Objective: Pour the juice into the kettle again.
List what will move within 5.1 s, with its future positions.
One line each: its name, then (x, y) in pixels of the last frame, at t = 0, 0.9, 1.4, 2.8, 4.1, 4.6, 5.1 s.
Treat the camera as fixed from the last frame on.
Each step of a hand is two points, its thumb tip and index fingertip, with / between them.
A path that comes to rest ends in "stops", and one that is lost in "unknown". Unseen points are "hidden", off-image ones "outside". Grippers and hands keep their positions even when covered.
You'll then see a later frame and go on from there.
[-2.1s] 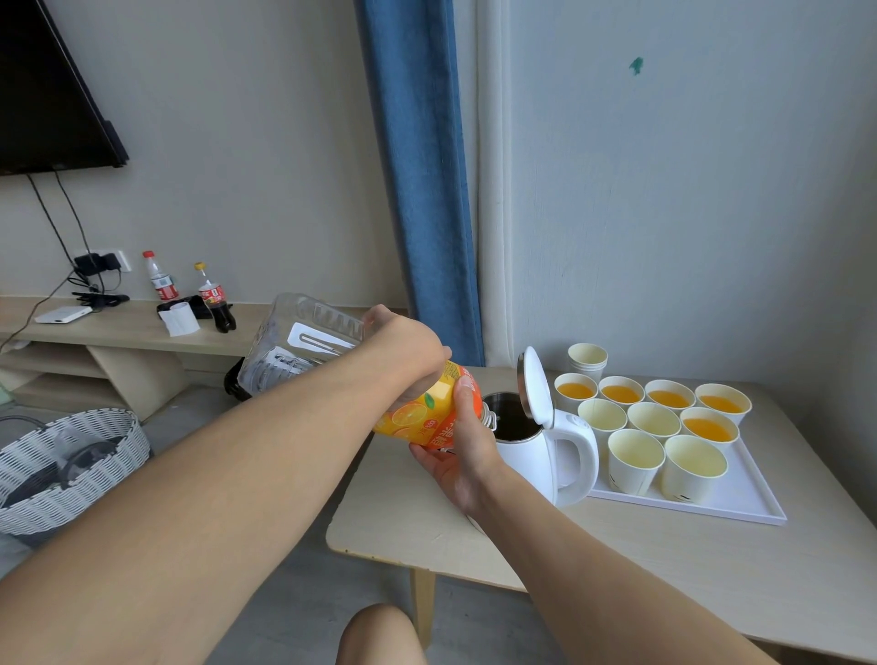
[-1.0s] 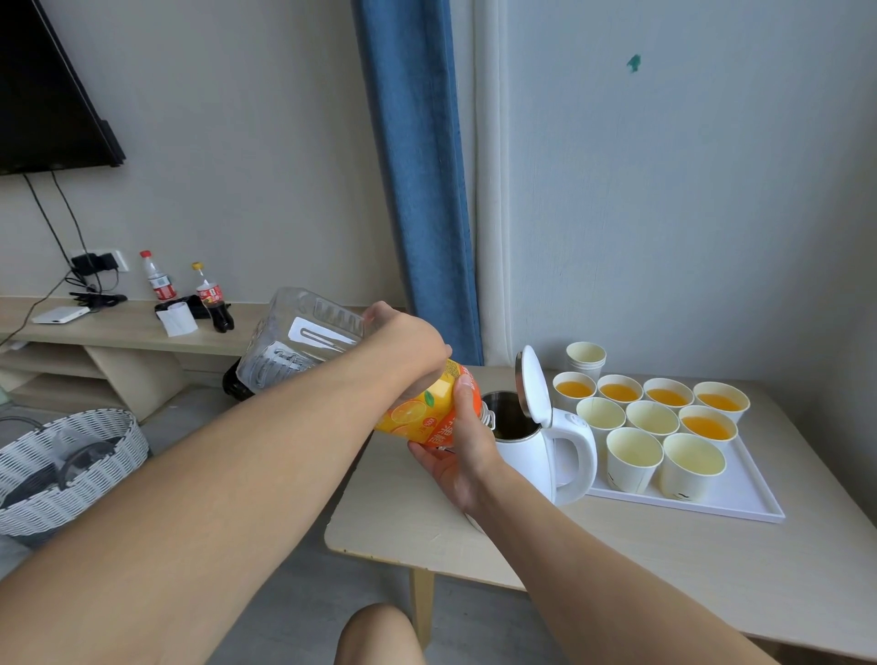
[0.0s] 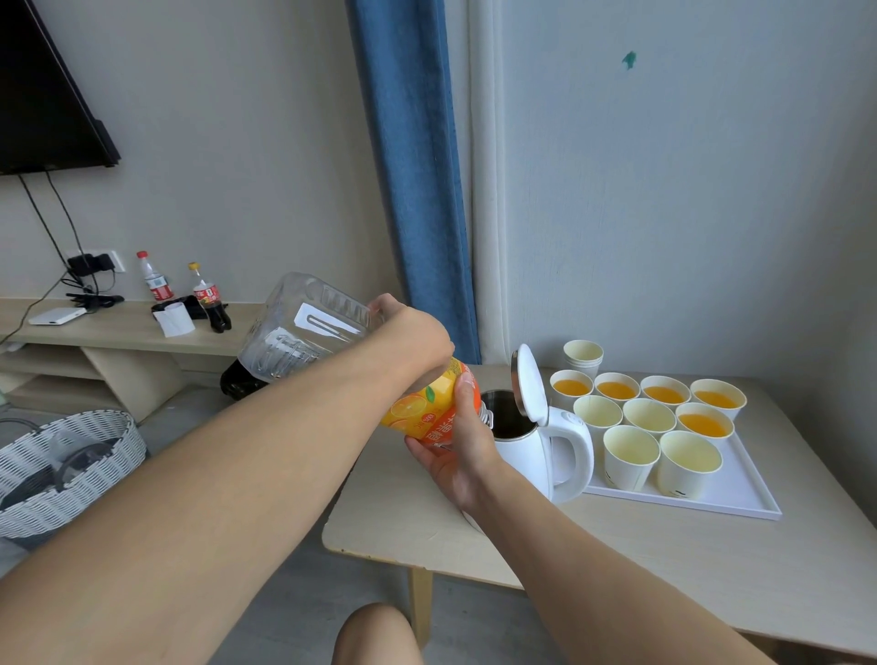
large clear juice bottle with orange label: (360, 363) (388, 335) (401, 343) (403, 426) (409, 428) (381, 446) (378, 453)
white bottle cap: hidden hidden hidden hidden (499, 510) (385, 361) hidden
left hand: (382, 394)/(429, 352) (439, 375)/(448, 321) (447, 385)/(434, 303) (438, 424)/(376, 360) (437, 435)/(382, 379) (403, 449)/(356, 394) (395, 450)/(352, 394)
right hand: (458, 375)/(437, 395) (480, 347)/(453, 364) (487, 358)/(457, 367) (435, 429)/(426, 376) (486, 511)/(491, 491) (376, 362)/(369, 348) (350, 367)/(361, 366)

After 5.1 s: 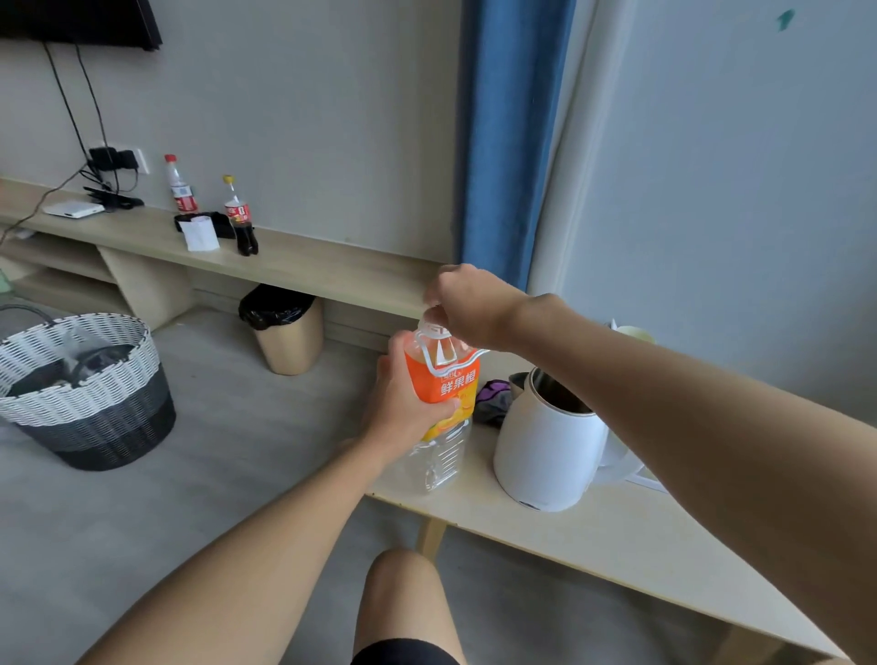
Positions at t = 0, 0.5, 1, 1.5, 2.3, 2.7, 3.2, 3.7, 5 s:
large clear juice bottle with orange label: (438, 404) (439, 405) (438, 406) (440, 403) (440, 399) (448, 374) (469, 301) (501, 290) (507, 293)
gray and purple cloth: (495, 402) (495, 402) (495, 402) (495, 402) (495, 402) (495, 402) (495, 402) (495, 402) (451, 466)
left hand: (456, 405)/(419, 340) (457, 405)/(418, 338) (457, 405)/(418, 338) (458, 403)/(417, 336) (461, 397)/(421, 334) (466, 379)/(425, 321) (494, 304)/(459, 259) (513, 287)/(484, 264) (493, 493)/(482, 464)
right hand: (430, 310)/(439, 311) (418, 308)/(449, 311) (410, 302)/(443, 307) (407, 297)/(432, 296) (415, 291)/(440, 295) (436, 273)/(459, 299) (464, 242)/(477, 232) (491, 247)/(503, 237) (474, 407)/(467, 396)

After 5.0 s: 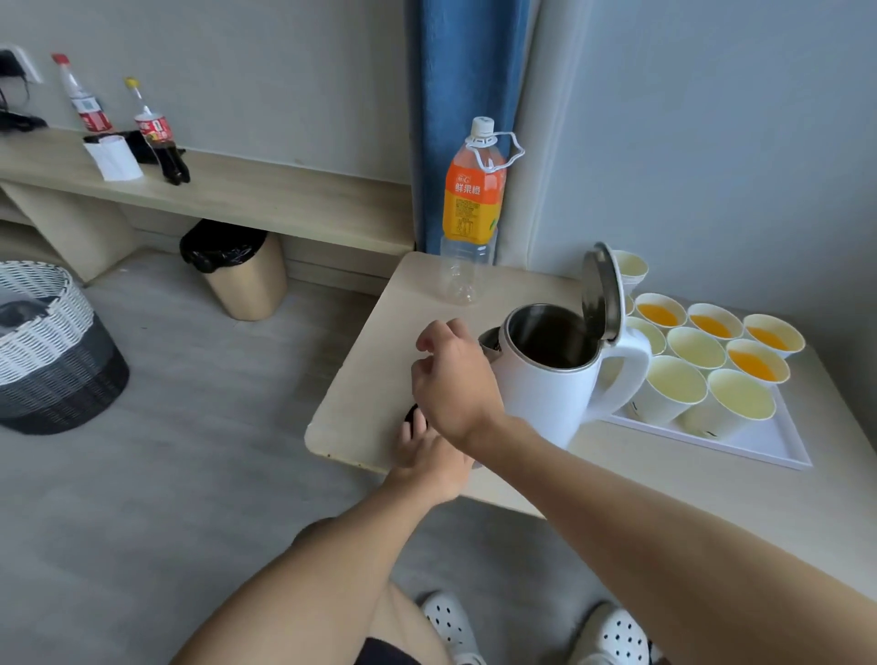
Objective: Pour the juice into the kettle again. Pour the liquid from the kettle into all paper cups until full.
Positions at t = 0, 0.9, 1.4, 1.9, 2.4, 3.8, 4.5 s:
white electric kettle: (548, 376) (548, 376) (536, 396) (529, 394) (532, 398) (849, 388) (849, 389)
gray and purple cloth: (415, 417) (435, 385) stops
left hand: (461, 443)/(450, 412) (484, 393)/(500, 349) (561, 293)/(468, 286) (541, 321)/(478, 324) (495, 350)/(521, 358) outside/(786, 354) outside/(790, 365)
right hand: (429, 355)/(422, 342) (636, 297)/(601, 295) (580, 314)/(589, 299) (555, 362)/(597, 328) (589, 401)/(615, 382) outside outside

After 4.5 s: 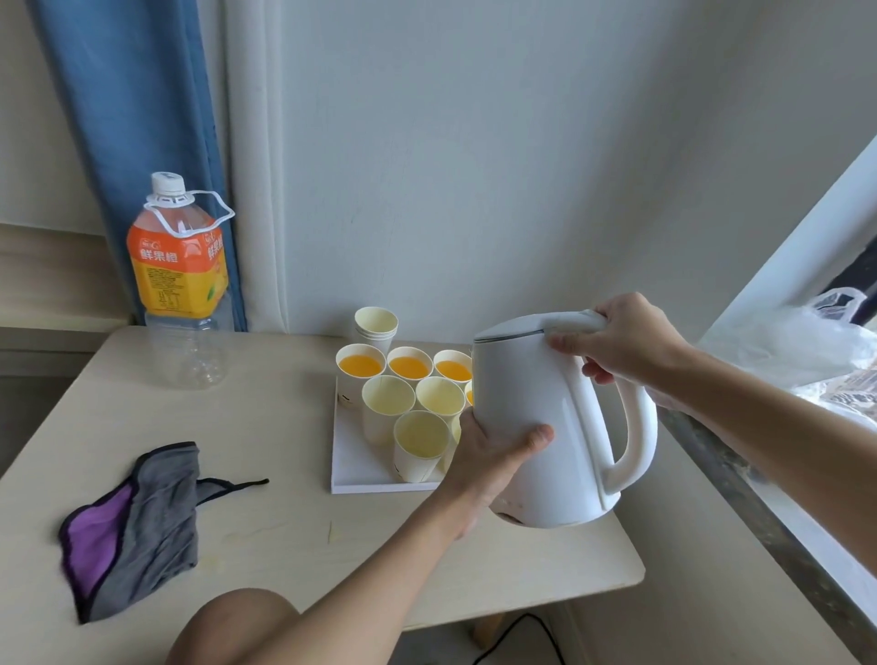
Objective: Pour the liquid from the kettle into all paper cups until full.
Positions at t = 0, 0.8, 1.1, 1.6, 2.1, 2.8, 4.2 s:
left hand: (555, 435)/(501, 410) (547, 428)/(503, 414) (550, 431)/(507, 418) (552, 437)/(509, 422) (555, 437)/(510, 423) (557, 436)/(514, 424) (551, 427)/(513, 416)
right hand: (548, 338)/(568, 347) (537, 336)/(566, 347) (538, 336)/(568, 348) (543, 341)/(575, 356) (546, 341)/(578, 360) (545, 342)/(581, 363) (540, 335)/(577, 355)

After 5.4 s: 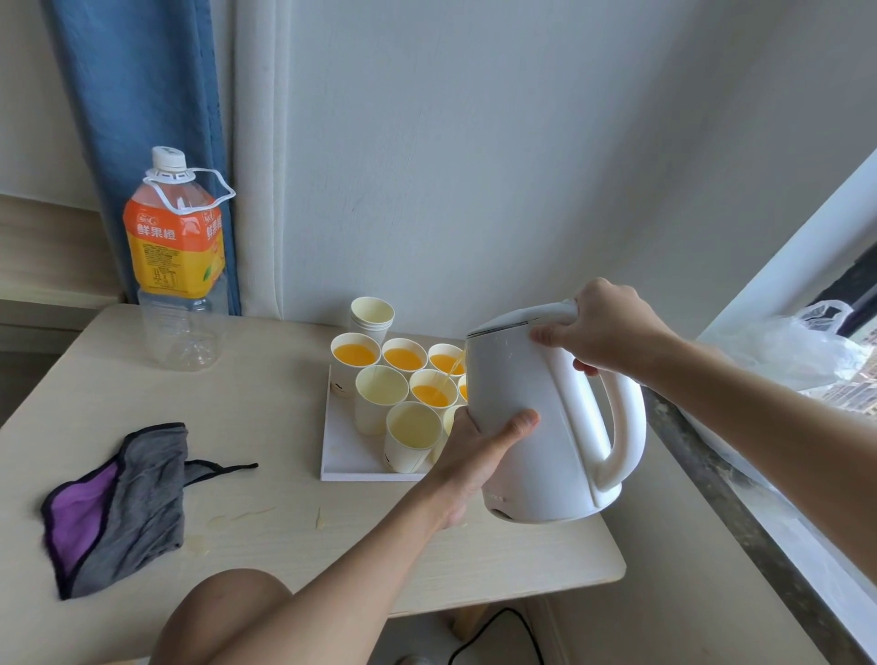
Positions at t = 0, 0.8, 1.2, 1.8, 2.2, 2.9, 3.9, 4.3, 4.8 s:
white electric kettle: (537, 415) (537, 415) (538, 416) (537, 415) (537, 410) (493, 400) (490, 403) stops
left hand: (543, 418)/(506, 406) (542, 414)/(505, 407) (542, 415)/(505, 405) (542, 414)/(506, 406) (540, 415)/(496, 398) (499, 403)/(458, 389) (491, 404)/(461, 402) stops
right hand: (536, 327)/(566, 346) (534, 327)/(568, 343) (533, 327)/(565, 342) (530, 326)/(563, 337) (546, 323)/(577, 349) (489, 306)/(524, 322) (473, 313)/(510, 324) stops

